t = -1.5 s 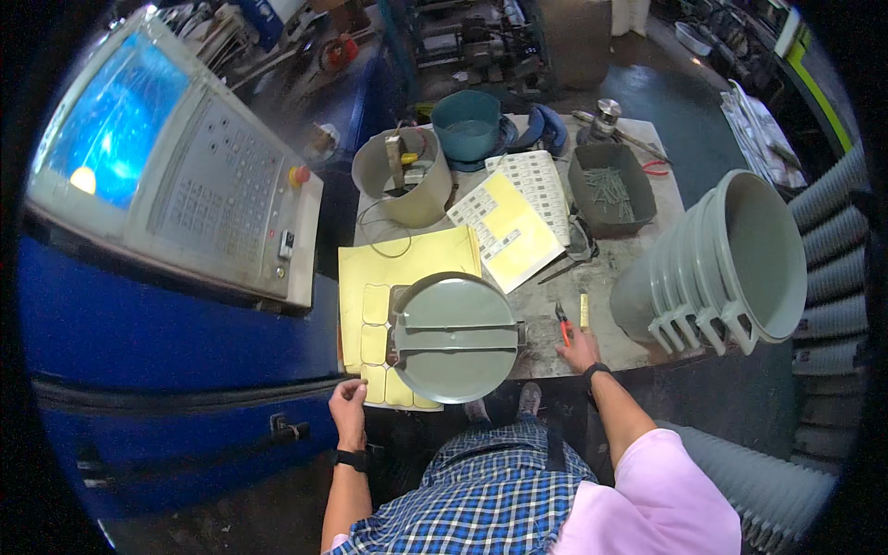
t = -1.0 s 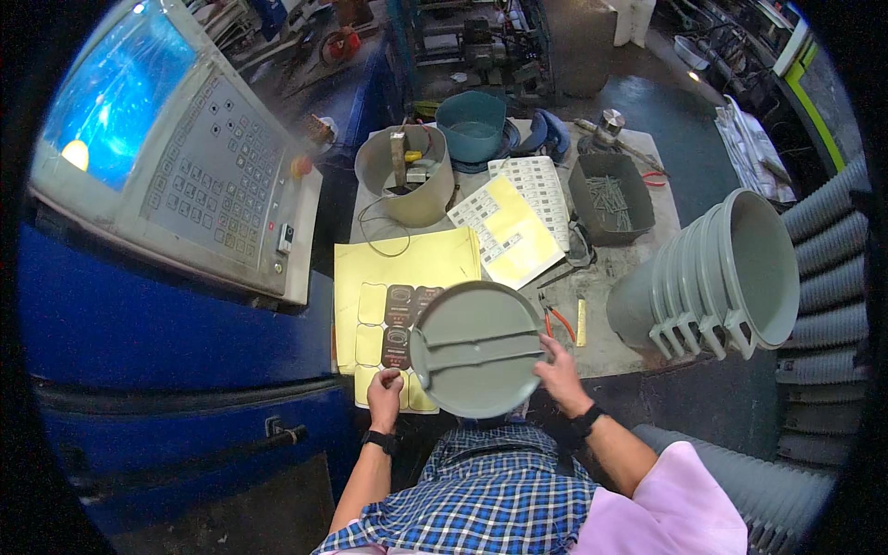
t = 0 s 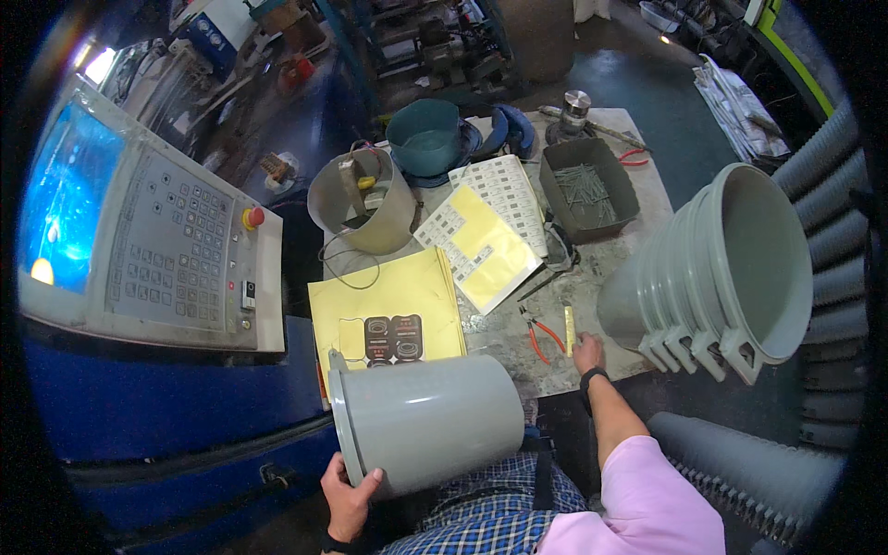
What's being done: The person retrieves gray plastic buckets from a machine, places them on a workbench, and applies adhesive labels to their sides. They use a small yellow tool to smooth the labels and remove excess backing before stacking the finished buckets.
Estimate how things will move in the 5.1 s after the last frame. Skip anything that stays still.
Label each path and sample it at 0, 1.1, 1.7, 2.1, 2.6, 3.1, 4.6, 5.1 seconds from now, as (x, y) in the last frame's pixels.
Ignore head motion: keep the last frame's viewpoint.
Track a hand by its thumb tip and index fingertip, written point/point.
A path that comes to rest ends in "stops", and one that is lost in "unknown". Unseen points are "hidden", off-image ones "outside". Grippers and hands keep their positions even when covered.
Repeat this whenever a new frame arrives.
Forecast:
gray plastic bucket: (427, 420) (447, 418) (429, 423) (426, 421) (429, 426) (431, 427) (436, 430) (420, 445)
small yellow knife: (569, 327) (450, 437) (444, 425) (441, 409) (446, 406) (460, 420) (492, 371) (452, 399)
left hand: (380, 469)/(364, 459) (412, 483)/(399, 467) (412, 494)/(401, 476) (415, 497)/(405, 478) (422, 506)/(411, 487) (422, 513)/(412, 497) (422, 525)/(411, 510) (421, 542)/(412, 503)
right hand: (578, 348)/(581, 336) (447, 454)/(446, 431) (435, 447)/(434, 422) (435, 429)/(432, 406) (442, 425)/(441, 402) (455, 443)/(450, 417) (490, 381)/(495, 371) (446, 419)/(452, 403)

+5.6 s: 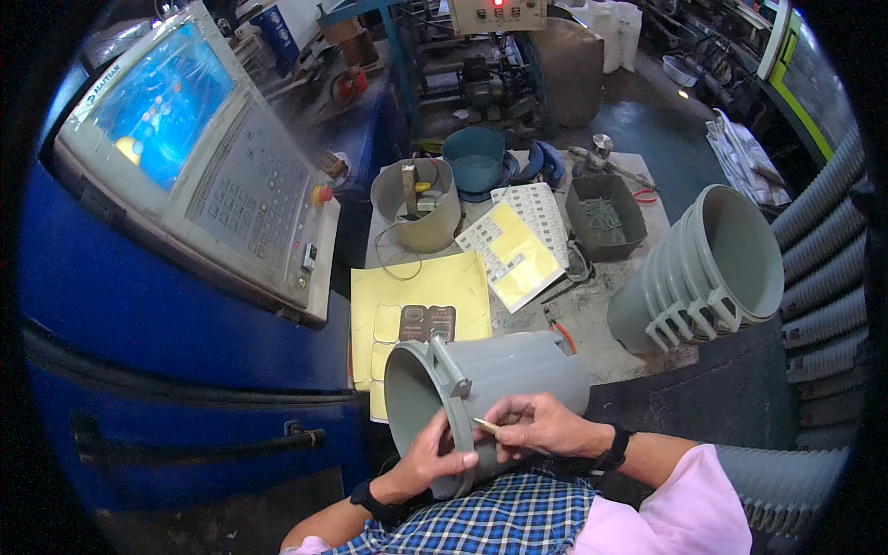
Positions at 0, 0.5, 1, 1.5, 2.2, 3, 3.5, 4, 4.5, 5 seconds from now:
gray plastic bucket: (483, 395) (473, 401) (486, 398) (488, 395) (481, 398) (445, 350) (470, 353) (490, 347) (475, 329) (477, 326)
small yellow knife: (490, 427) (537, 414) (509, 431) (498, 432) (542, 347) (537, 398) (572, 388) (591, 385) (579, 356) (598, 322)
left hand: (477, 452)/(473, 409) (478, 446)/(476, 436) (481, 455)/(485, 439) (484, 456)/(487, 440) (489, 455)/(487, 441) (493, 399)/(494, 392) (516, 406)/(516, 399) (526, 403)/(526, 399) (506, 393)/(507, 388) (492, 343)/(490, 327)
right hand: (496, 430)/(481, 425) (524, 396)/(505, 400) (494, 448)/(491, 418) (496, 444)/(493, 422) (532, 358)/(536, 340) (538, 407)/(543, 393) (555, 401)/(557, 403) (573, 398)/(573, 392) (573, 360)/(578, 349) (546, 355)/(542, 346)

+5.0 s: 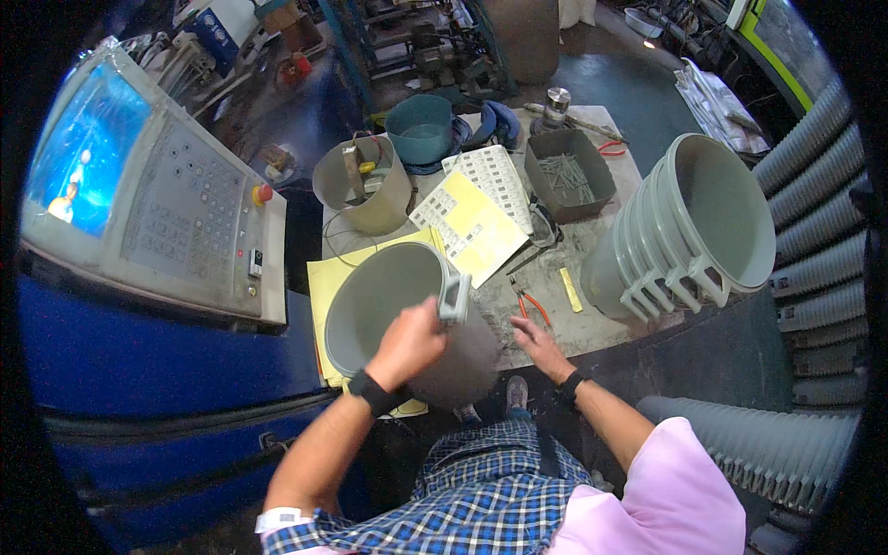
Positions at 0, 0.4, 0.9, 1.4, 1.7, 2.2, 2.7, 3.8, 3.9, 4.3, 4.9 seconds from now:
gray plastic bucket: (413, 326) (467, 370) (457, 342) (483, 329) (474, 330) (474, 323) stops
yellow backing sheet with brown labels: (337, 375) (337, 375) (337, 375) (337, 375) (337, 375) (371, 349) (325, 334) (363, 440) (363, 439) (351, 409) (350, 395)
brown adhesive label: (376, 355) (376, 355) (376, 355) (376, 355) (376, 355) (376, 355) (379, 344) hidden hidden (381, 383) (370, 379)
left hand: (445, 333)/(442, 315) (396, 355)/(400, 364) (424, 366)/(401, 349) (464, 360)/(431, 338) (428, 363)/(418, 350) (389, 391)/(356, 395) (378, 395)/(379, 378) (407, 452)/(400, 417) (407, 451)/(400, 417) (387, 445)/(382, 409) (374, 426)/(376, 397)
right hand: (514, 333)/(510, 322) (510, 329)/(502, 326) (506, 306)/(493, 312) (533, 295)/(518, 300) (532, 300)/(519, 304) (566, 346)/(565, 355) (550, 287)/(546, 280) (413, 418)/(414, 409) (412, 419)/(413, 410) (394, 382)/(400, 385) (382, 385)/(385, 380)

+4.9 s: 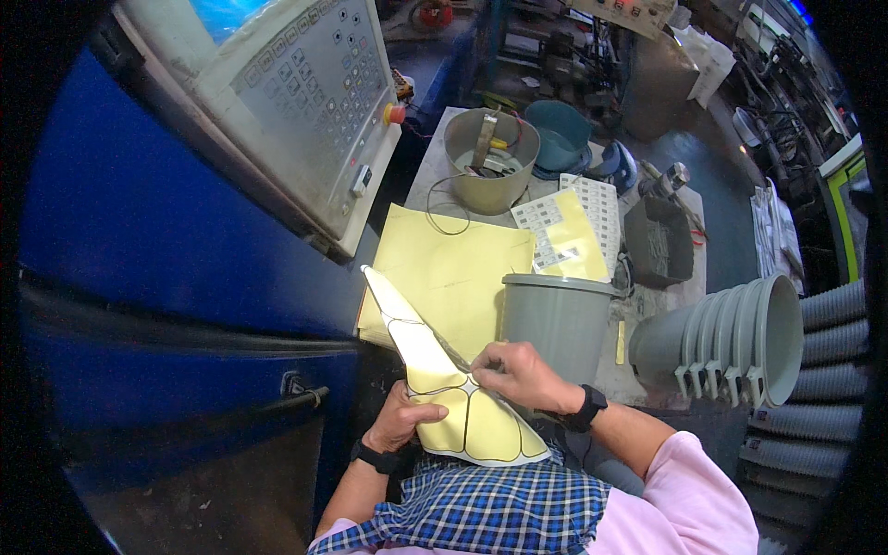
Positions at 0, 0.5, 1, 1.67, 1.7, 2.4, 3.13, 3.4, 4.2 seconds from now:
yellow backing sheet with brown labels: (447, 375) (428, 287) stops
brown adhesive label: (459, 361) (544, 270) (518, 336) (569, 398) (569, 401) (557, 365) stops
left hand: (444, 410)/(454, 381) (404, 332)/(399, 316) (499, 327)/(498, 321) (560, 402)/(556, 370) (554, 409)/(554, 380) (567, 366)/(563, 348) (554, 361)/(548, 347) stops
right hand: (477, 373)/(477, 368) (575, 279)/(568, 282) (534, 383)/(538, 365) (590, 389)/(593, 372) (586, 396)/(588, 375) (574, 387)/(574, 392) (566, 383)/(572, 386) stops

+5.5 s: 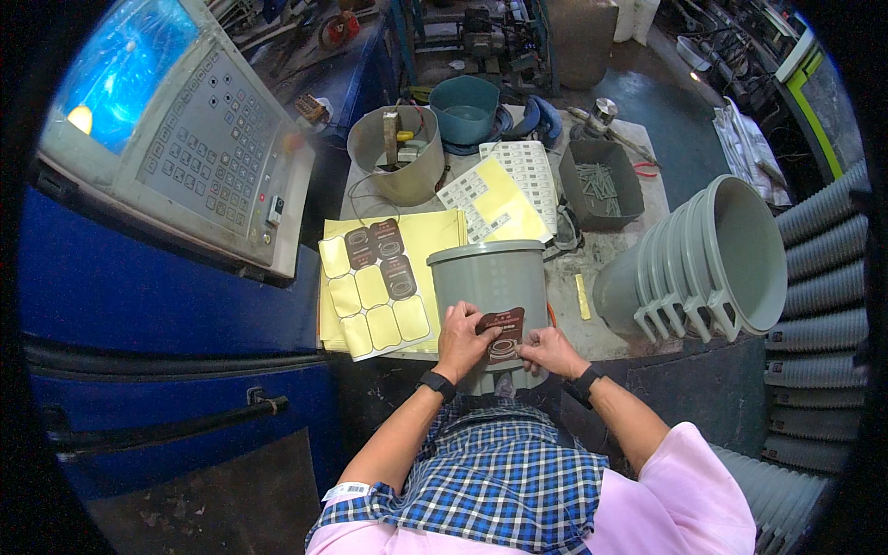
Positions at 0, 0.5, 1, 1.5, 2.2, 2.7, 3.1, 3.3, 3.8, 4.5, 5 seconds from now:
brown adhesive label: (501, 339) (500, 339) (501, 341) (499, 342) (499, 341) (500, 331) (498, 328) (500, 324) (498, 322) (505, 319) (497, 323)
blue sliding machine door with black handle: (180, 441) (180, 441) (180, 441) (180, 441) (180, 441) (180, 441) (180, 441) (180, 441) (180, 441) (188, 462) (212, 440)
left hand: (497, 331)/(487, 321) (496, 331)/(487, 322) (496, 331)/(486, 324) (496, 333)/(487, 325) (495, 334)/(488, 326) (493, 338)/(481, 297) (489, 333)/(491, 261) (482, 301)/(481, 241) (213, 451)/(188, 457) (252, 440)/(242, 431) (462, 307)/(453, 269)
right hand: (519, 348)/(526, 356) (520, 350)/(526, 356) (520, 349)/(526, 356) (516, 348)/(526, 357) (519, 349)/(526, 357) (517, 348)/(526, 356) (516, 347)/(534, 357) (515, 310)/(526, 323) (520, 292)/(525, 296) (527, 289)/(534, 288) (520, 291)/(530, 289)

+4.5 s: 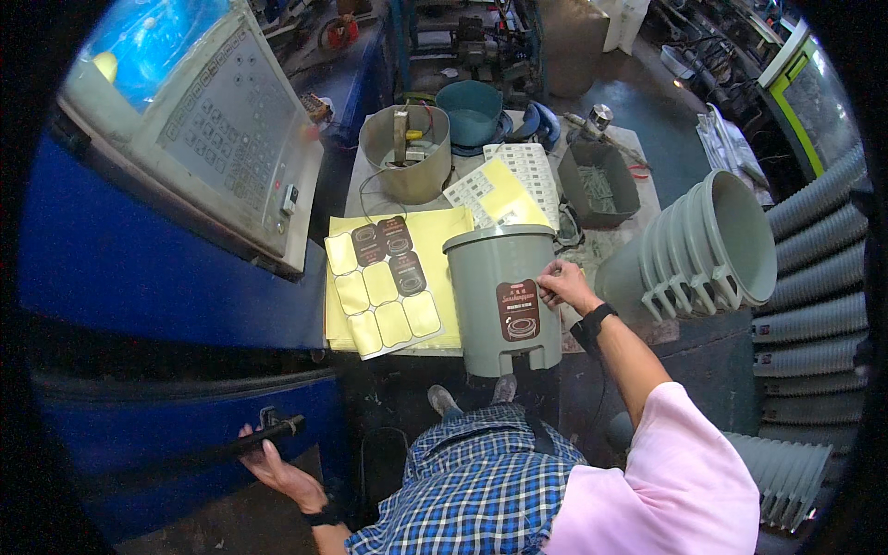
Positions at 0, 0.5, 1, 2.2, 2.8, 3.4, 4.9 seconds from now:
brown adhesive label: (519, 309) (513, 313) (514, 313) (518, 319) (520, 320) (522, 320) (564, 271)
blue sliding machine door with black handle: (194, 469) (220, 451) stops
left hand: (264, 442)/(252, 434) (482, 296)/(474, 258) (495, 284)/(495, 231) (504, 289)/(505, 236) (510, 282)/(516, 230) (515, 285)/(515, 233) (505, 295)/(504, 293)
right hand: (540, 279)/(546, 278) (534, 281)/(542, 280) (533, 285)/(545, 283) (537, 298)/(543, 291) (539, 298)/(540, 293) (533, 301)/(539, 291) (586, 290)/(582, 268)

